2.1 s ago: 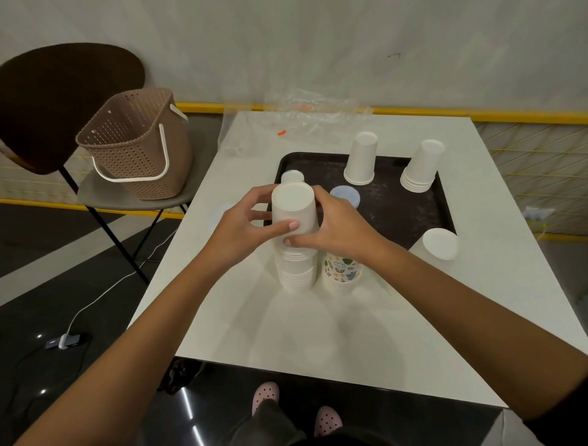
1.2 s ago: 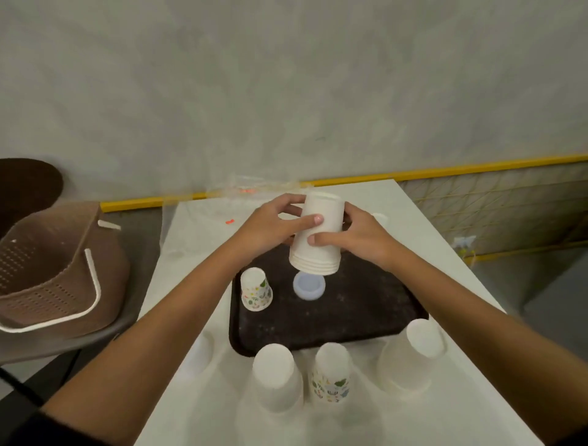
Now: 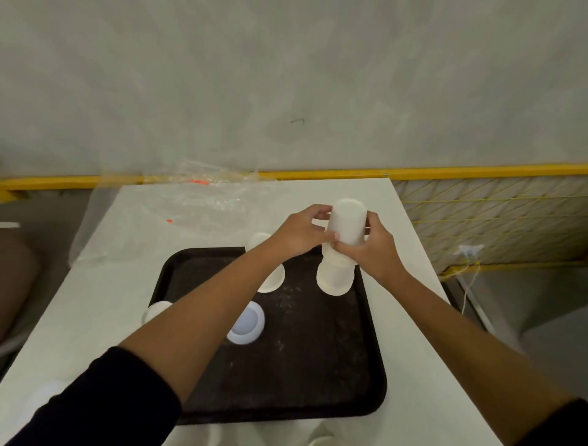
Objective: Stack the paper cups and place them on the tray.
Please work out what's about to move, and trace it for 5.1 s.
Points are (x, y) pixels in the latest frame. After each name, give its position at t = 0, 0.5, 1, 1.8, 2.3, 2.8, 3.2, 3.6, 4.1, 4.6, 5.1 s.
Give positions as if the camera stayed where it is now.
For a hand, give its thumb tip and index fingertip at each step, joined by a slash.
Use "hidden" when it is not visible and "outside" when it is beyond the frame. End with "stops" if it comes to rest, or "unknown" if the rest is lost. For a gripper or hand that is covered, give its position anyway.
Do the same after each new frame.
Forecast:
white paper cup stack: (345, 230) (339, 257) (338, 259) (338, 259) (338, 259) (338, 259) (338, 259) (338, 259) hidden hidden hidden
white paper cup stack: outside outside outside outside outside outside outside (126, 377) (313, 257) (345, 238) (338, 260)
left hand: (342, 235)/(334, 208) (321, 252)/(321, 234) (211, 309)/(225, 294) outside outside outside outside (76, 400)/(90, 335) (313, 267)/(308, 209) (336, 234)/(326, 201) (291, 259)/(298, 242)
right hand: (328, 240)/(353, 211) (326, 272)/(355, 233) (292, 287)/(328, 232) outside outside outside/(54, 444) outside/(12, 411) (63, 418)/(131, 319) (291, 278)/(318, 221) (330, 246)/(352, 212) (324, 265)/(356, 226)

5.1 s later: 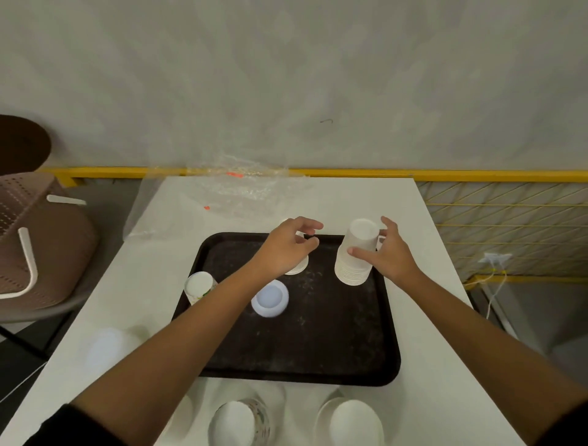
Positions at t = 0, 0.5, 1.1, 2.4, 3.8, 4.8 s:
white paper cup stack: (148, 408) (148, 408) (148, 408) (114, 397) (371, 210) (355, 244)
left hand: (317, 236)/(324, 223) (229, 254)/(238, 239) (60, 442)/(115, 369) (65, 436)/(81, 368) (375, 214)/(370, 175) (309, 249)/(311, 226)
right hand: (347, 248)/(378, 215) (294, 249)/(329, 207) (115, 436)/(144, 362) (68, 434)/(124, 360) (354, 220)/(378, 184) (338, 258)/(372, 218)

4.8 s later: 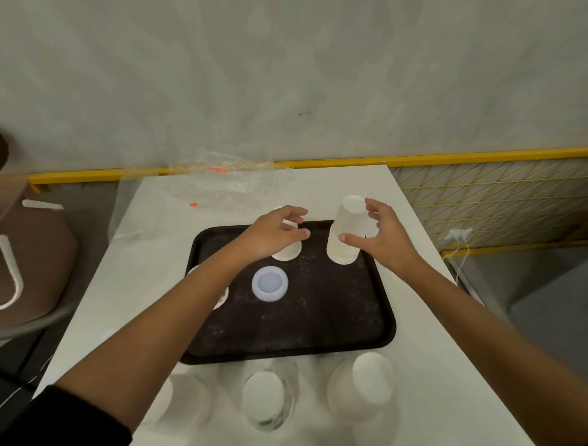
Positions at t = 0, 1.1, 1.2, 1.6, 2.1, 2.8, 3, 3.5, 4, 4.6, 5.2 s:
white paper cup stack: (350, 222) (301, 254) (301, 254) (301, 254) (301, 254) hidden hidden hidden hidden hidden hidden
white paper cup stack: (173, 403) (173, 403) (170, 401) (170, 391) (137, 370) (329, 199) (358, 181) (360, 196) (353, 216) (347, 219) (347, 219)
left hand: (311, 228)/(309, 209) (134, 431)/(159, 360) (146, 431)/(168, 357) (153, 428)/(169, 357) (122, 395)/(124, 332) (337, 204)/(332, 153) (364, 188)/(356, 144) (363, 197)/(355, 170) (338, 216)/(336, 197) (249, 255)/(256, 242) (127, 405)/(148, 351)
right hand: (337, 235)/(363, 197) outside/(186, 366) outside/(180, 366) (136, 429)/(172, 365) (105, 406)/(140, 328) (306, 218)/(329, 163) (339, 200)/(359, 154) (345, 208)/(363, 181) (343, 229)/(361, 200) (290, 247)/(315, 199) (145, 440)/(191, 358)

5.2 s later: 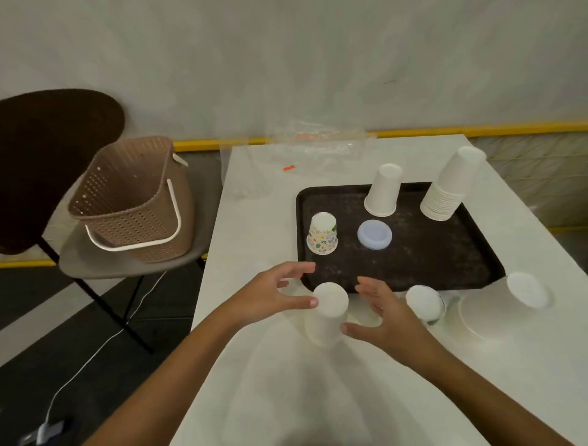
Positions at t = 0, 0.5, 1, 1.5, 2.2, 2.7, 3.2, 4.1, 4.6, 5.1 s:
white paper cup stack: (327, 313) (329, 308) (328, 292) (366, 235) (472, 159) (469, 158) (463, 167) stops
left hand: (320, 300)/(320, 265) (331, 320)/(331, 277) (329, 300)/(330, 257) (371, 227)/(368, 191) (482, 153)/(471, 127) (478, 154)/(464, 135) (461, 160)/(452, 147) (316, 284)/(314, 261) (330, 326)/(330, 283) (327, 316)/(326, 275)
right hand: (335, 327)/(352, 274) (310, 327)/(331, 286) (309, 311)/(331, 267) (349, 248)/(370, 202) (458, 168)/(474, 136) (458, 163)/(474, 140) (459, 174)/(481, 150) (348, 284)/(355, 247) (313, 333)/(328, 290) (310, 321)/(326, 280)

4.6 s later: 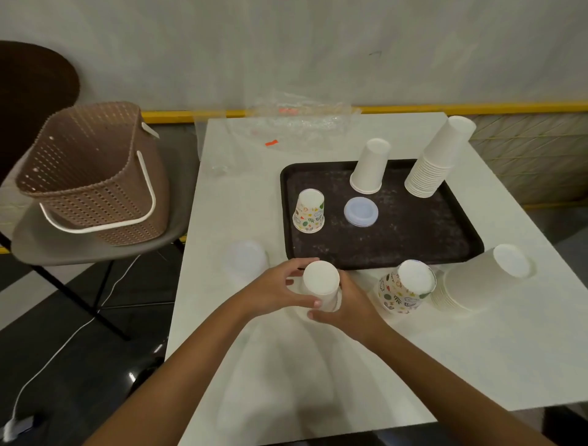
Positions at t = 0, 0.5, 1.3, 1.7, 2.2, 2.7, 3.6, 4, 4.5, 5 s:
white paper cup stack: (320, 287) (318, 279) (402, 154) (471, 113) (469, 119) (456, 134) stops
white paper cup stack: hidden hidden (315, 289) (315, 289) (315, 289) (315, 289) (315, 289) (315, 289) (317, 286) (333, 255)
left hand: (323, 303)/(321, 260) (320, 293)/(317, 252) (415, 143)/(407, 108) (486, 108)/(472, 76) (480, 117)/(467, 91) (459, 130)/(441, 115) (330, 230)/(328, 214) (313, 286)/(307, 250) (322, 304)/(323, 263) (339, 267)/(345, 223)
right hand: (304, 310)/(319, 267) (302, 298)/(316, 257) (385, 170)/(398, 121) (458, 132)/(467, 90) (453, 133)/(467, 105) (447, 145)/(463, 118) (396, 193)/(412, 151) (329, 306)/(352, 254) (302, 300)/(319, 265) (318, 271)/(335, 225)

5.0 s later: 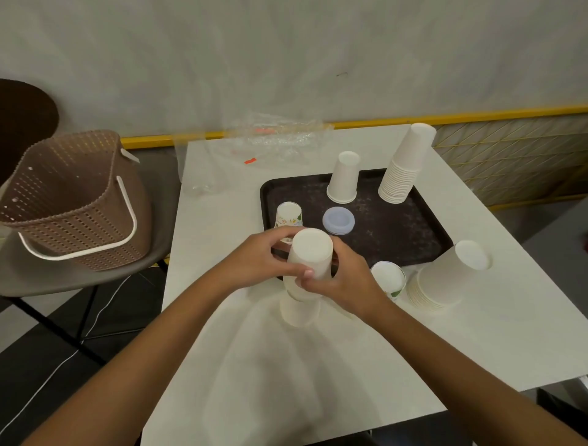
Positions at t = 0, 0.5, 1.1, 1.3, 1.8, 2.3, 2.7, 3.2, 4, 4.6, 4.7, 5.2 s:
white paper cup stack: (309, 262) (371, 166) (442, 105) (426, 122) (418, 141) (416, 142) (416, 142) (416, 142) (416, 142) hidden hidden hidden
white paper cup stack: (300, 311) (300, 311) (300, 311) (300, 311) (300, 311) (300, 311) (300, 311) (302, 298) (316, 232) (446, 97) (453, 89) (421, 125)
left hand: (314, 272)/(317, 230) (383, 165)/(381, 129) (427, 107)/(421, 91) (409, 125)/(404, 113) (401, 147)/(396, 137) (361, 177)/(361, 160) (294, 252)/(294, 230) (301, 305)/(302, 266) (321, 231)/(328, 188) (474, 80)/(472, 42) (479, 72)/(475, 38) (444, 109)/(431, 89)
right hand: (295, 278)/(309, 233) (357, 177)/(373, 136) (430, 113)/(444, 88) (417, 128)/(428, 106) (412, 148)/(429, 123) (419, 152)/(437, 117) (347, 234)/(349, 191) (295, 323)/(311, 277) (303, 247)/(316, 204) (438, 106)/(451, 69) (445, 98)/(458, 62) (421, 128)/(430, 104)

